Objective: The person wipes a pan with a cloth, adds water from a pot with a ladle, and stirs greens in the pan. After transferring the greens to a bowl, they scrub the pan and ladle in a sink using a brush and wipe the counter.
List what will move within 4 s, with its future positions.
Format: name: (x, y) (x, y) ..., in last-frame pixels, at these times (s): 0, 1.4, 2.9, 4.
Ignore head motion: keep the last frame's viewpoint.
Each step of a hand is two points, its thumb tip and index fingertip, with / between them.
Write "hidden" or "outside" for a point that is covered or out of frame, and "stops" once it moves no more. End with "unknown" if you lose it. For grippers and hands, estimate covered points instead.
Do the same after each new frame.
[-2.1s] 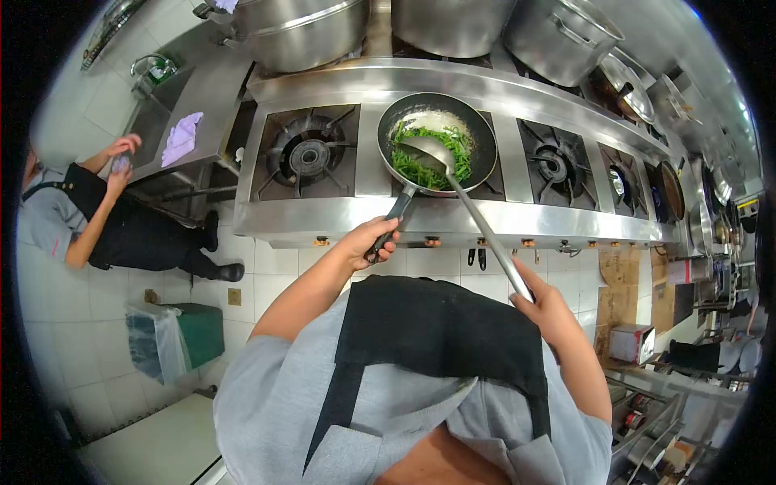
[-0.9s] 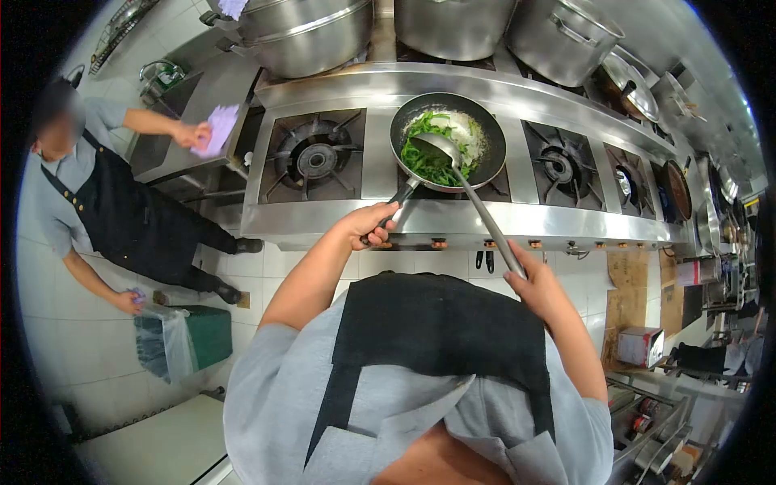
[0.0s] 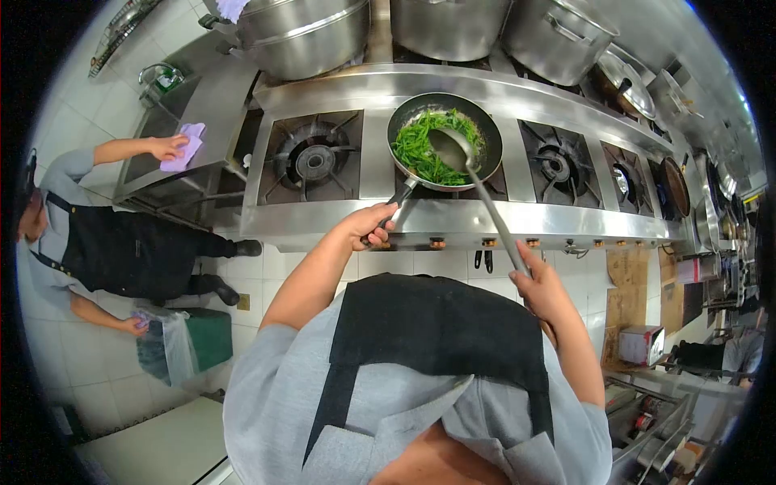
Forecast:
long steel ladle with wooden grip: (487, 200) (471, 200) (462, 181) (484, 209)
right hand: (513, 271)/(519, 239) (500, 259)/(501, 222) (479, 228)/(483, 199) (501, 272)/(508, 236)

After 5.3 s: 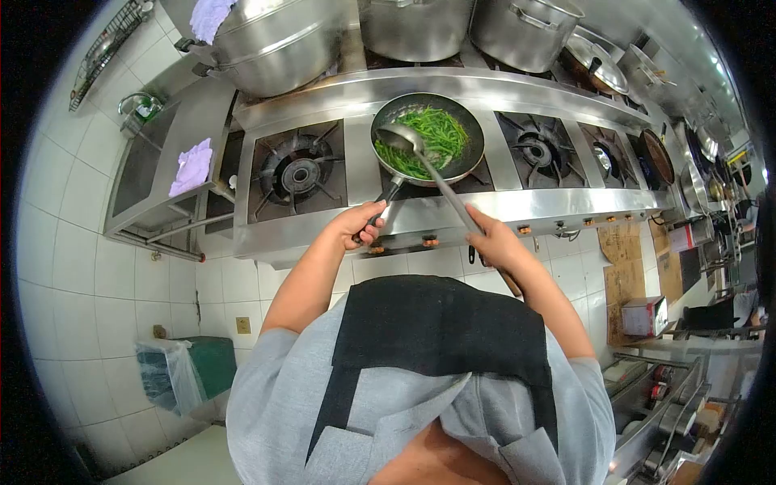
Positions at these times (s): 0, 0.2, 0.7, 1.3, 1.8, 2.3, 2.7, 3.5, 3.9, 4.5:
red frying pan with black handle: (427, 138) (428, 139) (426, 137) (428, 136) (430, 138) (444, 120) (449, 101) (423, 140) (421, 142) (430, 132)
long steel ladle with wooden grip: (444, 188) (468, 164) (449, 185) (478, 173) (469, 192) (533, 128) (580, 143) (445, 174) (469, 164) (490, 145)
green vegetables: (428, 138) (419, 144) (419, 142) (419, 141) (428, 145) (451, 110) (445, 107) (427, 150) (424, 150) (435, 139)
left hand: (385, 199)/(381, 206) (383, 198)/(382, 205) (383, 198)/(382, 204) (383, 196)/(383, 203) (388, 208)/(387, 211) (413, 191)/(396, 204) (424, 155)/(412, 164) (392, 209)/(397, 218) (393, 210)/(397, 219) (419, 188)/(406, 202)
right hand: (471, 235)/(471, 206) (484, 212)/(488, 181) (484, 241)/(481, 211) (495, 224)/(499, 193) (510, 246)/(501, 209) (555, 229)/(552, 194) (581, 234)/(581, 194) (485, 222)/(477, 192) (498, 212)/(496, 184) (519, 240)/(521, 200)

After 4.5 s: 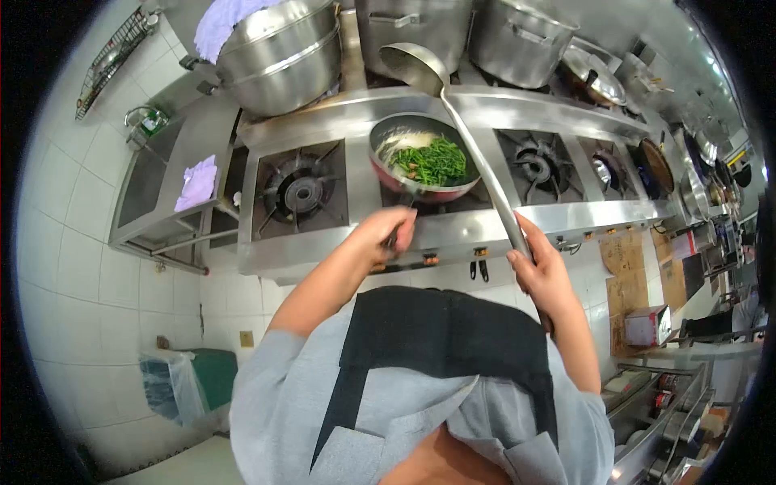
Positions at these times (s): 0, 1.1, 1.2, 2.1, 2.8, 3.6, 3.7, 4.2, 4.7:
red frying pan with black handle: (426, 156) (419, 163) (418, 163) (462, 156) (643, 296) (639, 337) (640, 335) (648, 335) (669, 352)
long steel ladle with wooden grip: (484, 167) (471, 183) (459, 188) (506, 240) (643, 347) (631, 373) (639, 369) (657, 366) (661, 400)
green vegetables: (430, 162) (428, 171) (425, 174) (454, 196) (615, 311) (621, 342) (627, 339) (646, 331) (668, 352)
left hand: (415, 210)/(402, 224) (402, 246)/(399, 247) (400, 244)/(399, 244) (418, 239)/(413, 234) (587, 335)/(584, 329) (612, 350)/(611, 349) (614, 345)/(613, 343) (624, 337)/(623, 335) (638, 350)/(638, 345)
right hand: (512, 260)/(515, 221) (496, 239)/(499, 214) (484, 235)/(488, 208) (526, 316)/(534, 282) (624, 394)/(639, 378) (625, 383)/(621, 386) (634, 379)/(631, 380) (656, 375)/(652, 375) (652, 425)/(651, 411)

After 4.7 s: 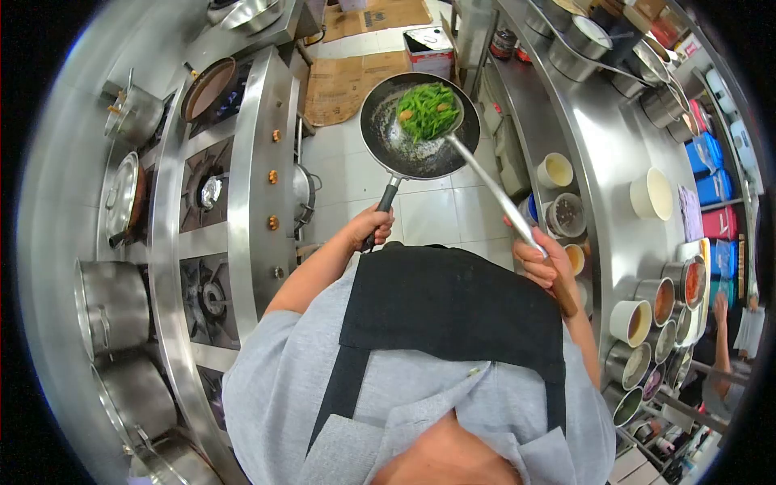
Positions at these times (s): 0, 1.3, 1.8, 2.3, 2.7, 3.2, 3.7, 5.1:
red frying pan with black handle: (420, 126) (451, 146) (431, 142) (399, 153) (292, 328) outside outside outside
long steel ladle with wooden grip: (495, 189) (658, 252) (665, 246) (565, 197) (354, 311) outside outside outside
green vegetables: (427, 110) (662, 196) (662, 197) (662, 197) hidden hidden hidden hidden
orange stove knob: (287, 446) (287, 446) (287, 446) (287, 446) (287, 446) (287, 446) (300, 423) hidden
left hand: (393, 216)/(388, 213) (411, 211)/(404, 216) (396, 211)/(391, 211) (375, 244)/(371, 243) (367, 415)/(361, 410) outside outside outside
right hand: (536, 227)/(509, 218) (640, 287)/(655, 277) (643, 287)/(660, 278) (551, 278)/(552, 270) (442, 336)/(434, 328) outside (298, 410)/(301, 411) outside

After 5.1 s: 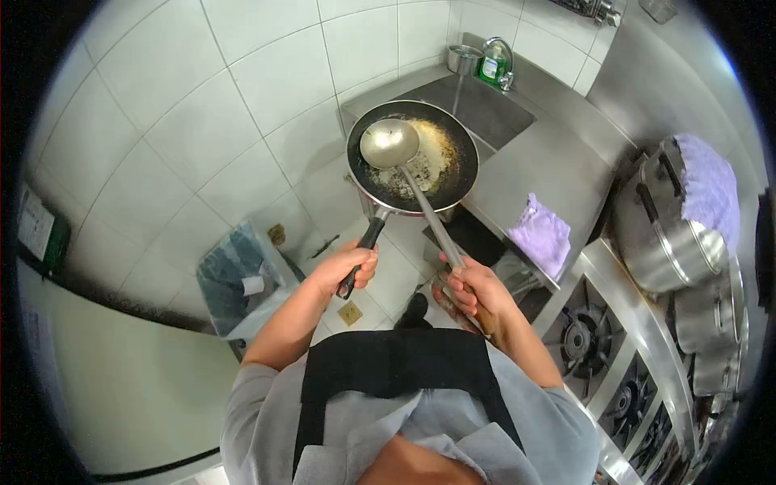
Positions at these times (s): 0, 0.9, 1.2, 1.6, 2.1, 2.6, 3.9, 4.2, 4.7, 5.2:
red frying pan with black handle: (412, 158) (455, 119) (461, 136) (460, 147) stops
long steel ladle with wooden grip: (429, 212) (458, 156) (451, 165) (447, 162) (447, 155) (452, 147) (464, 139) (470, 137) (468, 145) (504, 141)
left hand: (373, 249)/(373, 248) (438, 124)/(434, 123) (413, 148)/(408, 148) (482, 88)/(493, 86) (486, 84)/(497, 77) (461, 106)/(462, 109) (461, 112)/(467, 114) (463, 104)/(470, 105) (464, 110)/(466, 114) (468, 101)/(471, 103)
right hand: (456, 265)/(441, 259) (456, 139)/(458, 142) (445, 144)/(444, 148) (442, 142)/(442, 146) (446, 139)/(445, 143) (446, 125)/(445, 127) (462, 125)/(470, 118) (466, 121)/(474, 114) (455, 136)/(468, 132) (491, 140)/(494, 121)

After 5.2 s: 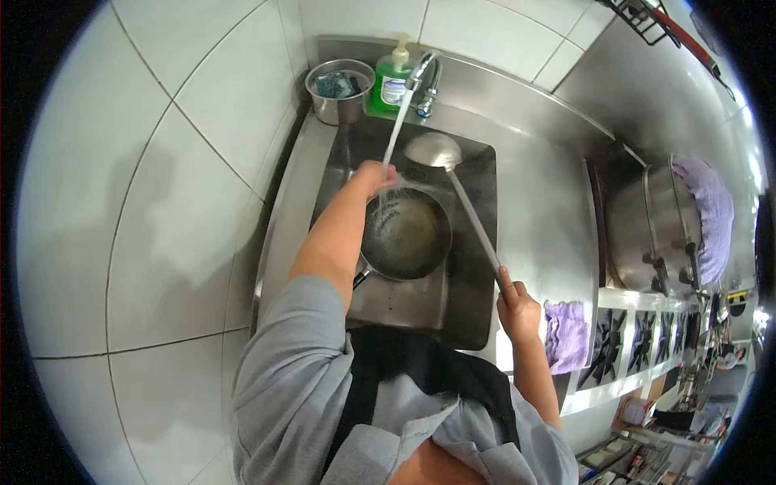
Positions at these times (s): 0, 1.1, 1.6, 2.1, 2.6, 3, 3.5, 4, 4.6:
red frying pan with black handle: (405, 234) (410, 233) (403, 201) (390, 211) (399, 199) (409, 200) stops
long steel ladle with wooden grip: (474, 218) (495, 187) stops
bamboo wok brush: hidden hidden (595, 71) (432, 199) (415, 231) (414, 241) (431, 220) (409, 241) (432, 230)
left hand: (387, 165)/(392, 164) (390, 260)/(383, 263) (368, 267)/(361, 254) (365, 257)/(358, 273) (358, 239)/(351, 236) (363, 224)/(355, 221) (363, 221)/(354, 218) stops

